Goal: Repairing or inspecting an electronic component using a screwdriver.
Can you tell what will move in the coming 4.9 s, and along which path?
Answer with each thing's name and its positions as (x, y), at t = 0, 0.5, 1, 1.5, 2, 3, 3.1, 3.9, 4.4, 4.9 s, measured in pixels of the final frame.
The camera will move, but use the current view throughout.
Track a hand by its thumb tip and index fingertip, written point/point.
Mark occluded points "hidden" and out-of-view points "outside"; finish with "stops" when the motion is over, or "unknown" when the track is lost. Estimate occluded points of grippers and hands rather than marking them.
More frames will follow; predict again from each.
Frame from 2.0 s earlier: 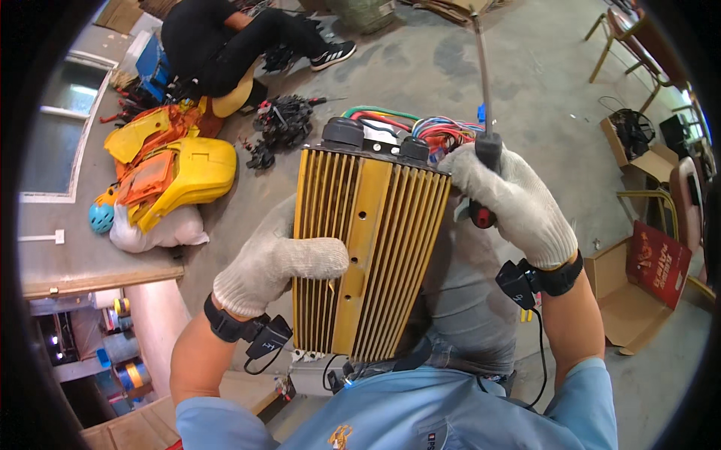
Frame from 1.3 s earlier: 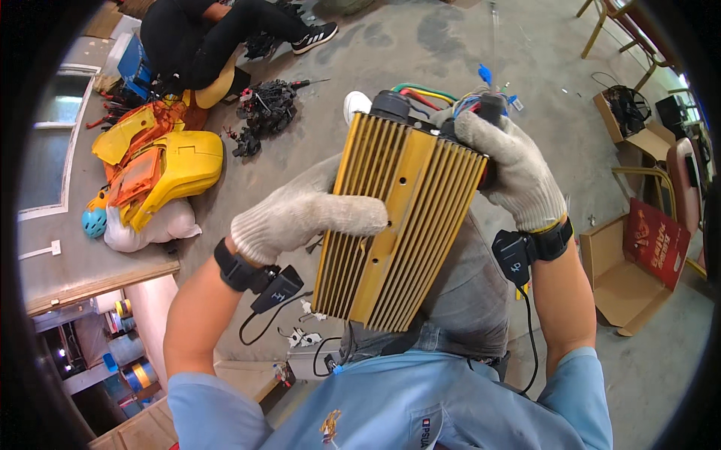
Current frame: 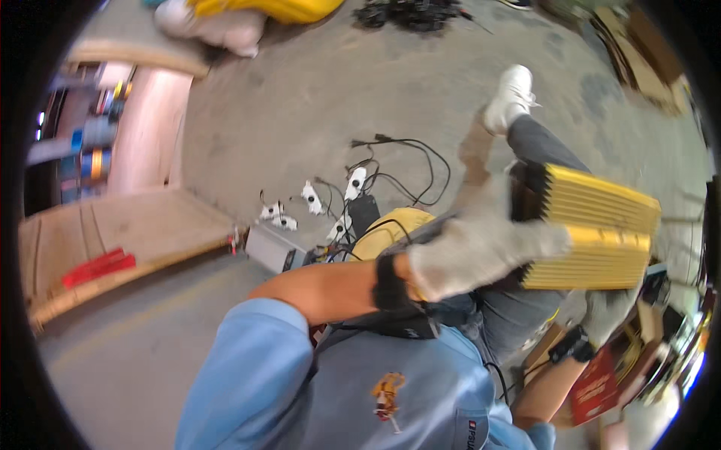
gold finned motor controller with colored wires: (586, 231) (633, 270) (600, 153) (623, 153) (630, 223) (619, 191) (618, 193) (616, 227) (617, 230) (611, 227)
screwdriver with black and red handle: hidden hidden hidden (653, 240) (670, 272) (659, 252) (656, 249) (649, 219) (649, 236) (646, 243)
left hand: (567, 237)/(546, 188) (584, 295)/(583, 210) (558, 144)/(544, 78) (581, 117)/(570, 85) (599, 163)/(607, 163) (596, 120)/(591, 137) (604, 129)/(599, 145) (659, 217)/(633, 204) (647, 213)/(630, 211) (641, 208)/(613, 216)
right hand: (628, 270)/(635, 250) (531, 268)/(586, 243) (677, 223)/(665, 192) (680, 227)/(672, 204) (660, 278)/(654, 242) (661, 234)/(649, 217) (659, 233)/(647, 216) (637, 227)/(627, 204) (636, 243)/(629, 216) (635, 245)/(624, 221)

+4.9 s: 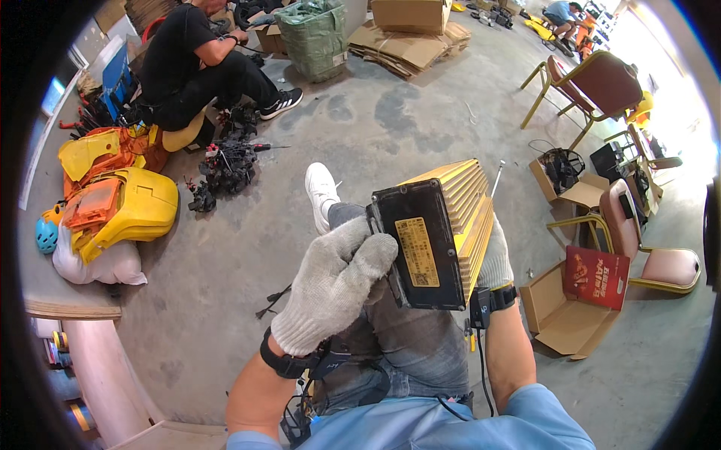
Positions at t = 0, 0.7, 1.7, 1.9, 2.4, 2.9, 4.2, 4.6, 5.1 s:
gold finned motor controller with colored wires: (433, 233) (404, 220) (402, 218) (403, 217) (402, 231) (332, 296) (327, 219) (337, 214) (340, 222)
screwdriver with black and red handle: (495, 189) (496, 203) (502, 201) (504, 201) (512, 165) (393, 144) (416, 245) (418, 246) (445, 236)
left hand: (389, 236)/(393, 251) (328, 227)/(340, 232) (321, 240)/(327, 223) (322, 248)/(321, 214) (301, 284)/(331, 255) (265, 373)/(306, 305) (307, 226)/(310, 208) (311, 216)/(324, 202) (316, 221)/(328, 212)
right hand: (486, 202)/(462, 199) (489, 194)/(471, 195) (488, 192)/(476, 197) (492, 190)/(478, 195) (488, 159)/(473, 174) (354, 186)/(367, 198) (397, 254)/(383, 236) (393, 255)/(386, 254) (420, 247)/(416, 243)

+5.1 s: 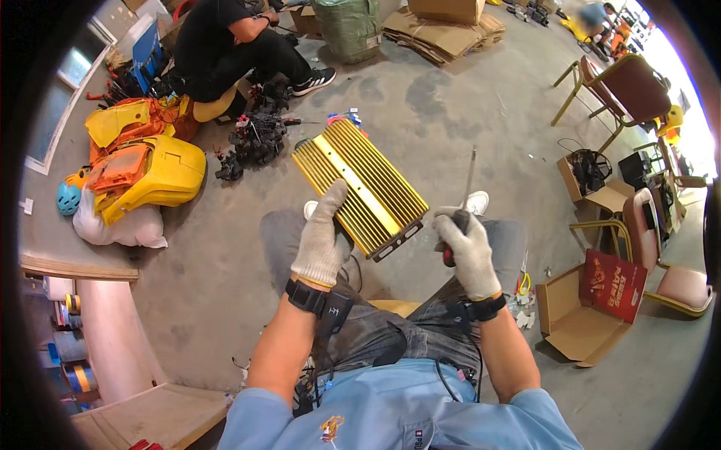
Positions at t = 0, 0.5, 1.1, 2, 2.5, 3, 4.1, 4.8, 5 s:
gold finned motor controller with colored wires: (360, 188) (389, 220) (407, 230) (400, 219) (404, 217) (392, 220) (395, 197) (350, 149) (333, 138)
screwdriver with black and red handle: (463, 213) (441, 202) (456, 200) (453, 220) (431, 197) (435, 209) (416, 221) (447, 214) (494, 214)
left hand: (337, 185)/(350, 179) (387, 228)/(389, 208) (402, 243)/(399, 212) (393, 234)/(382, 182) (401, 233)/(401, 186) (400, 233)/(412, 195) (375, 178)/(406, 182) (347, 161)/(357, 155) (328, 149)/(338, 141)
right hand: (438, 220)/(434, 217) (421, 210)/(420, 202) (431, 218)/(423, 201) (429, 240)/(442, 206) (432, 214)/(430, 183) (427, 231)/(443, 226) (420, 226)/(421, 212) (428, 220)/(428, 189) (452, 222)/(459, 195)

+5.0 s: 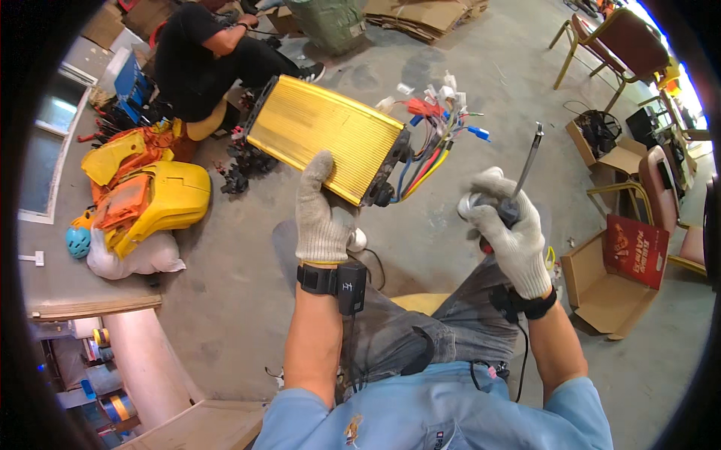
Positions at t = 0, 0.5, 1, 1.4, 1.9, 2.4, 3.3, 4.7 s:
gold finned motor controller with colored wires: (327, 139) (301, 159) (312, 166) (314, 162) (312, 163) (308, 164) stops
screwdriver with black and red handle: (513, 200) (442, 229) (417, 227) (404, 223) (398, 227) (415, 213) (471, 208) (477, 144)
left hand: (322, 153)/(333, 141) (295, 158)/(304, 154) (305, 162)/(317, 157) (306, 161)/(318, 155) (305, 162)/(317, 156) (302, 162)/(316, 152) (291, 173)/(305, 168) (298, 171)/(311, 166)
right hand: (468, 214)/(472, 183) (447, 252)/(452, 225) (437, 240)/(432, 230) (423, 241)/(416, 228) (419, 242)/(412, 231) (434, 220)/(429, 220) (468, 209)/(471, 207) (485, 145)/(477, 151)

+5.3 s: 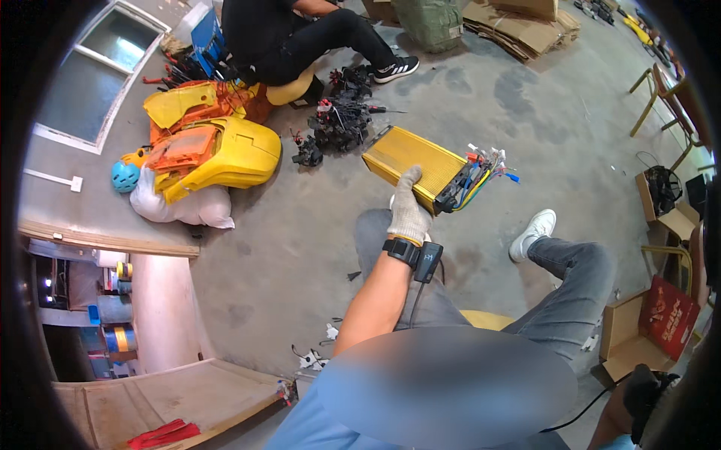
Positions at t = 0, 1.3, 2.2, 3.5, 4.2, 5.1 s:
screwdriver with black and red handle: hidden hidden (481, 248) (474, 249) (468, 252) (484, 237)
right hand: (660, 287)/(669, 226) (679, 218)/(695, 159) (495, 276)/(493, 250) (490, 269)/(481, 254) (481, 261)/(466, 268) (504, 248)/(494, 253)

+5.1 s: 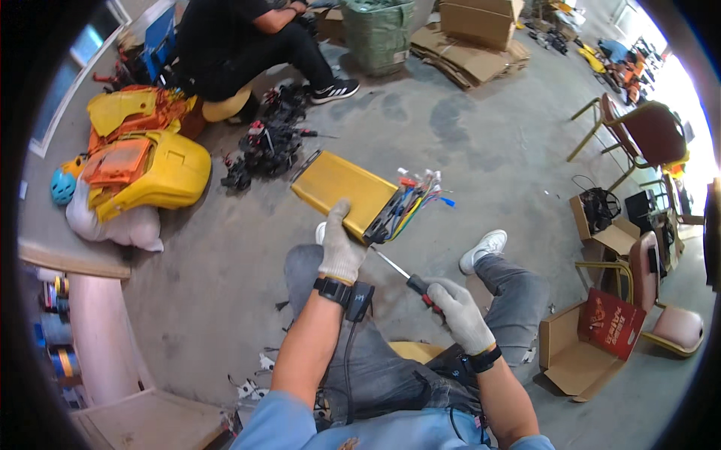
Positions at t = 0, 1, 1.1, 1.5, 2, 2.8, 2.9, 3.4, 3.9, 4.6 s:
right hand: (431, 290)/(421, 294) (440, 287)/(435, 278) (444, 285)/(437, 276) (449, 277)/(439, 272) (450, 277)/(438, 272) (447, 281)/(436, 278) (448, 282)/(438, 278) (442, 287)/(436, 280) (447, 285)/(447, 277) (418, 249)/(414, 252)

